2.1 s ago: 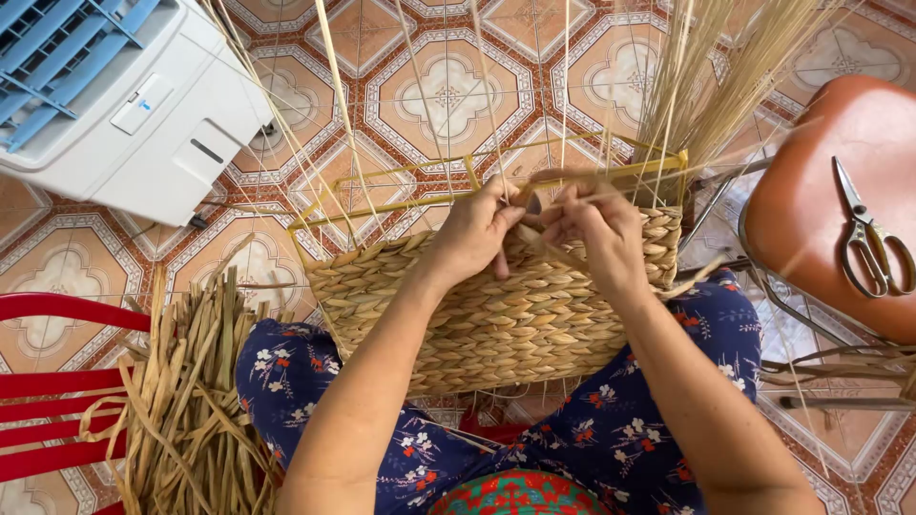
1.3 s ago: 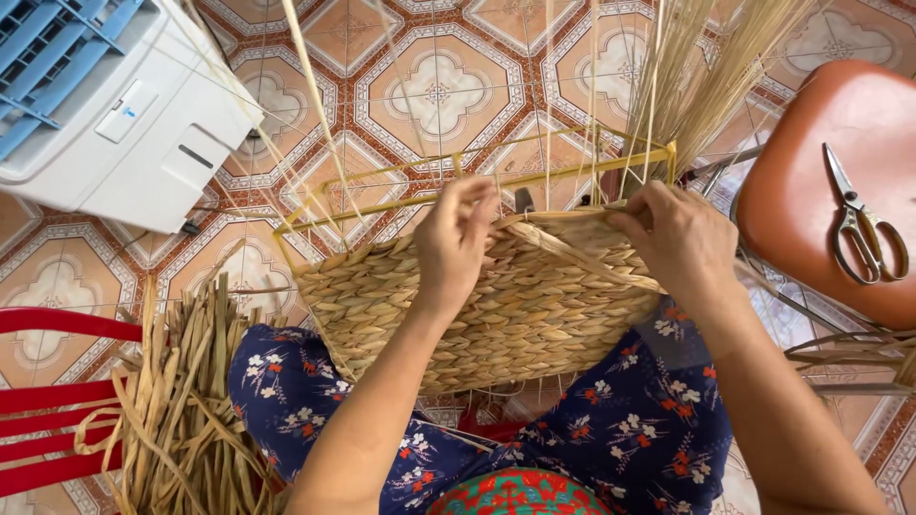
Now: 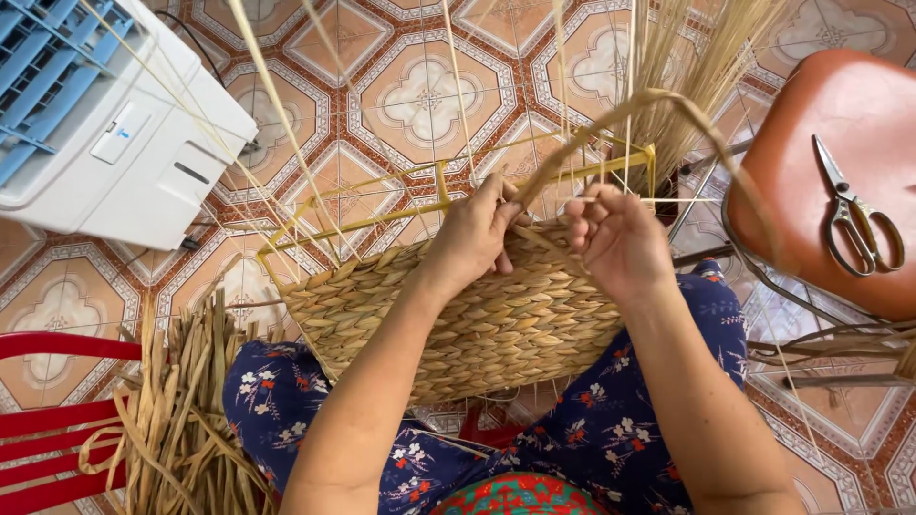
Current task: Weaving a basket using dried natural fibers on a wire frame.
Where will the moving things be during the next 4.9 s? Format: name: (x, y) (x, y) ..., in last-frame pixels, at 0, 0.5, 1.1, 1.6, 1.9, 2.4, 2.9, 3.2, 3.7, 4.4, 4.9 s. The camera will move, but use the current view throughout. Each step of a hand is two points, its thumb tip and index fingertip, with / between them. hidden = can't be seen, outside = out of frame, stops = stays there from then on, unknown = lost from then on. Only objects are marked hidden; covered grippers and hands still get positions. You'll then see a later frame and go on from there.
left hand: (518, 204)/(515, 204) (531, 200)/(540, 209) (513, 235)/(504, 190) (525, 215)/(522, 209) (541, 208)/(536, 215) (557, 203)/(559, 195) (543, 226)/(543, 178) (562, 203)/(557, 202) (552, 207)/(557, 173) (575, 212)/(583, 193) (560, 221)/(565, 187)
right hand: (628, 185)/(598, 194) (619, 225)/(630, 215) (607, 270)/(607, 251) (555, 204)/(556, 181) (560, 219)/(563, 207) (649, 207)/(657, 200) (633, 254)/(646, 239) (613, 210)/(611, 200) (624, 171)/(618, 172) (663, 206)/(669, 165) (650, 232)/(662, 185)

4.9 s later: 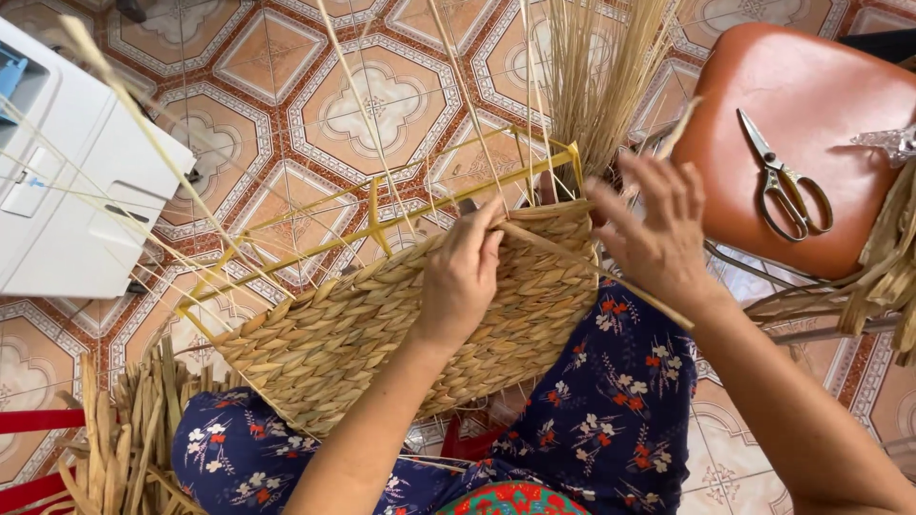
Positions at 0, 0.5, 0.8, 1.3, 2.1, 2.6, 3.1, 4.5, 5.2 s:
woven basket on yellow wire frame: (408, 308) (411, 308) (409, 307) (412, 306) (445, 296) (455, 276) (453, 287) (412, 310) (412, 310)
long flat dried fiber strand: hidden hidden hidden hidden hidden (123, 447) (104, 450) (277, 373) (822, 238)
left hand: (501, 231)/(501, 197) (538, 223)/(535, 216) (516, 209)/(513, 207) (542, 203)/(545, 198) (151, 417)/(140, 400) (157, 460)/(147, 453) (114, 467)/(120, 464) (250, 413)/(243, 393) (503, 274)/(505, 260)
right hand: (597, 229)/(601, 181) (574, 210)/(564, 191) (549, 209)/(550, 199) (609, 199)/(618, 183) (582, 225)/(582, 227) (576, 230)/(560, 222) (575, 238)/(565, 236) (446, 345)/(432, 287) (882, 189)/(851, 181)

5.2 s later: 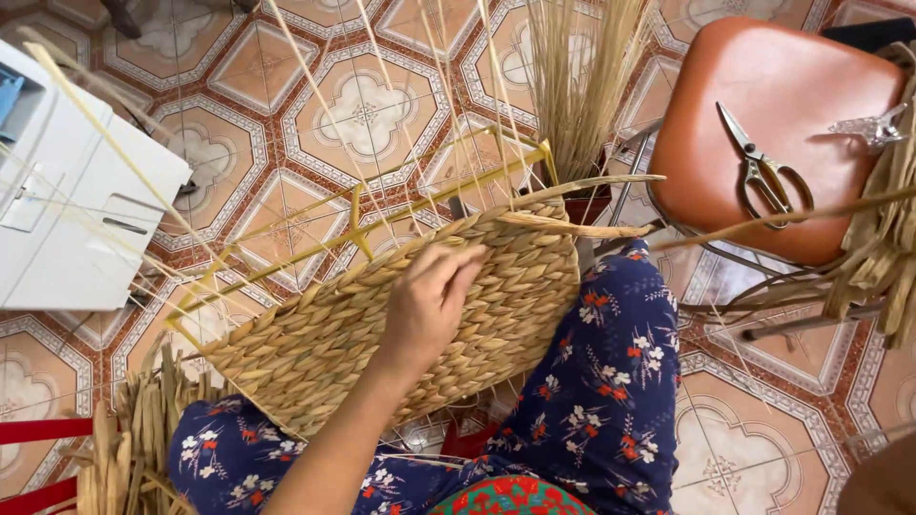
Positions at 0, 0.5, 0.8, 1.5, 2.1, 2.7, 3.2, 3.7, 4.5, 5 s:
long flat dried fiber strand: (787, 217) (700, 217) (722, 247) (697, 256) (712, 271) (710, 287) (659, 290) (684, 284) (642, 165) (642, 202)
left hand: (480, 270)/(482, 256) (516, 213)/(511, 204) (508, 231)/(508, 226) (511, 201)/(497, 189) (523, 195)/(518, 198) (540, 199)/(533, 201) (543, 189)/(546, 180) (530, 213)/(529, 180) (549, 218)/(532, 215) (535, 204)/(525, 210)
right hand: (840, 166)/(811, 160) (568, 211)/(562, 195) (541, 211)/(539, 195) (554, 226)/(571, 214) (548, 195)/(549, 183) (614, 178)/(595, 190) (592, 208)/(598, 206) (600, 248)/(604, 218) (546, 199)/(546, 176) (570, 201)/(558, 182)

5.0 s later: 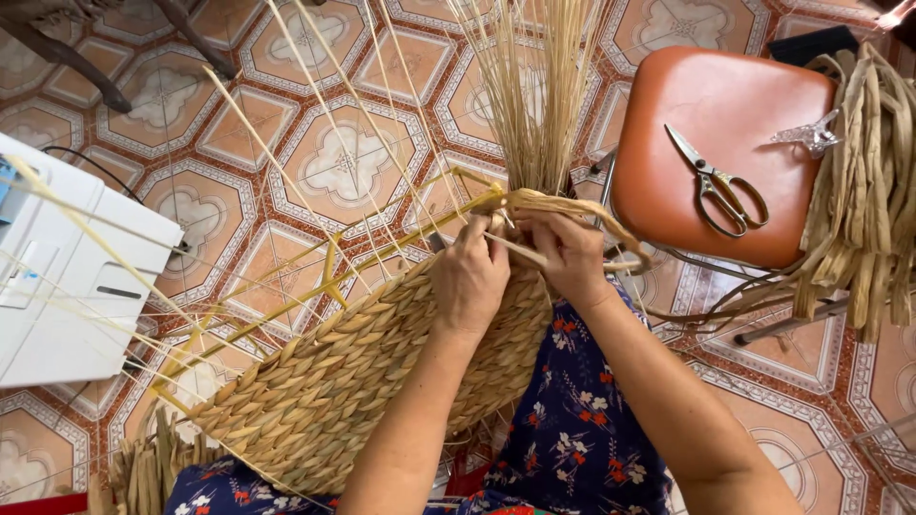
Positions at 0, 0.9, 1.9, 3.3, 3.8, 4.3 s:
woven basket on yellow wire frame: (375, 358) (374, 351) (387, 351) (365, 346) (363, 347) (358, 349)
long flat dried fiber strand: (601, 215) (624, 278) (601, 139) (613, 159) stops
left hand: (499, 226)/(490, 232) (328, 314)/(334, 295) (234, 458)/(232, 440) (453, 348)/(464, 336) stops
right hand: (532, 219)/(519, 202) (534, 196)/(519, 191) (633, 126)/(622, 137) (528, 248)/(522, 236) (536, 232)/(538, 233) (601, 179)/(609, 178)

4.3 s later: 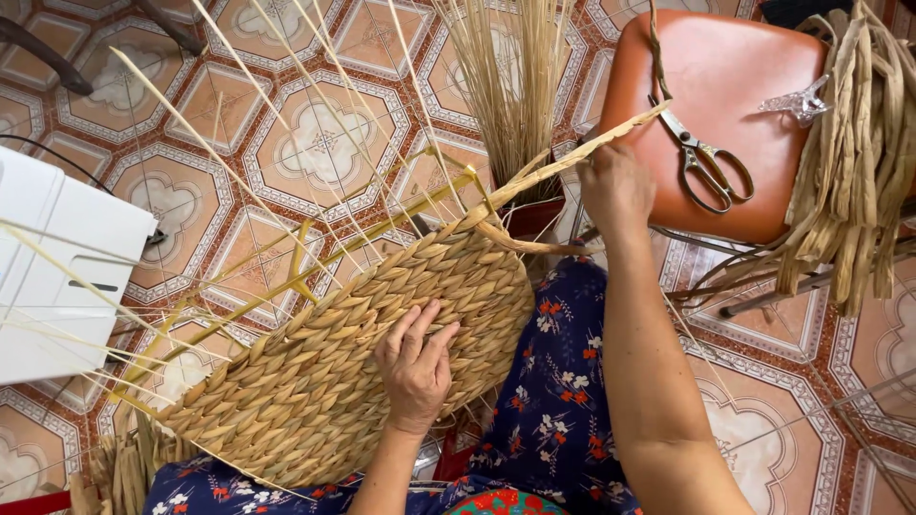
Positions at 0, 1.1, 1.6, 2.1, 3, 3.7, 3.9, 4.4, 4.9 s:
thin pale reed strip: hidden hidden (528, 108) (556, 75) (347, 71) (423, 315) (393, 312) (356, 315) (363, 324)
left hand: (443, 336)/(456, 326) (474, 292)/(480, 278) (470, 293)/(478, 277) (501, 162)/(514, 141) (231, 125)/(256, 95) (241, 366)/(269, 326) (316, 314)/(341, 282) (341, 299)/(370, 285) (338, 295)/(373, 304)
right hand: (583, 163)/(591, 162) (515, 137)/(518, 136) (523, 114)/(521, 113) (558, 72)/(566, 52) (551, 167)/(554, 155) (511, 125)/(473, 130) (382, 311)/(376, 326) (383, 335)/(378, 337) (383, 339)/(390, 333)

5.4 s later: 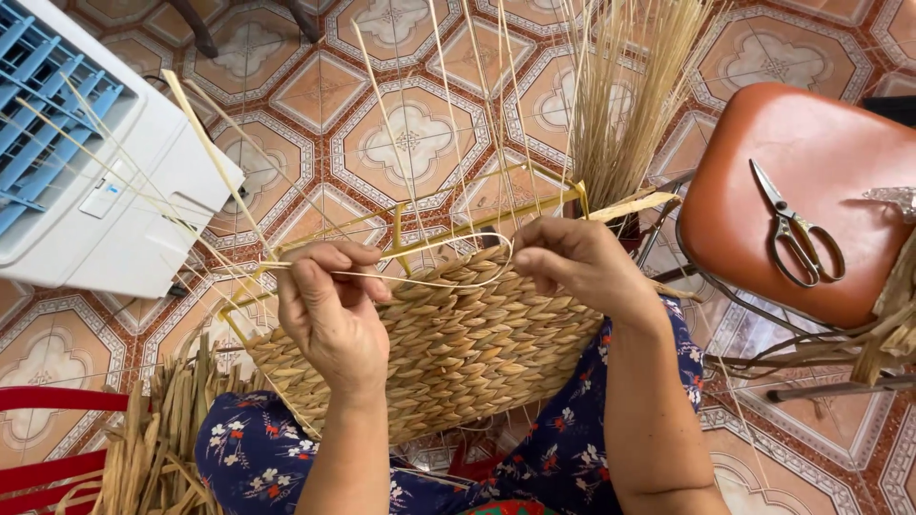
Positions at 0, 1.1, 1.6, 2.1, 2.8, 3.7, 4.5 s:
long flat dried fiber strand: (634, 205) (634, 205) (634, 205) (753, 148) (795, 170) (763, 242) (716, 209)
thin pale reed strip: (458, 282) (670, 231) (603, 241) (613, 214) (620, 249) (502, 188) (505, 167)
left hand: (297, 266)/(338, 264) (560, 249)/(573, 239) (593, 206)/(625, 174) (595, 224)/(608, 165) (616, 207)/(597, 205) (567, 229)/(565, 213) (569, 224)/(570, 218)
right hand: (523, 249)/(513, 246) (759, 222)/(756, 221) (607, 230)/(605, 222) (617, 204)/(621, 187) (622, 220)/(623, 200) (607, 221)/(593, 189) (589, 221)/(590, 194)

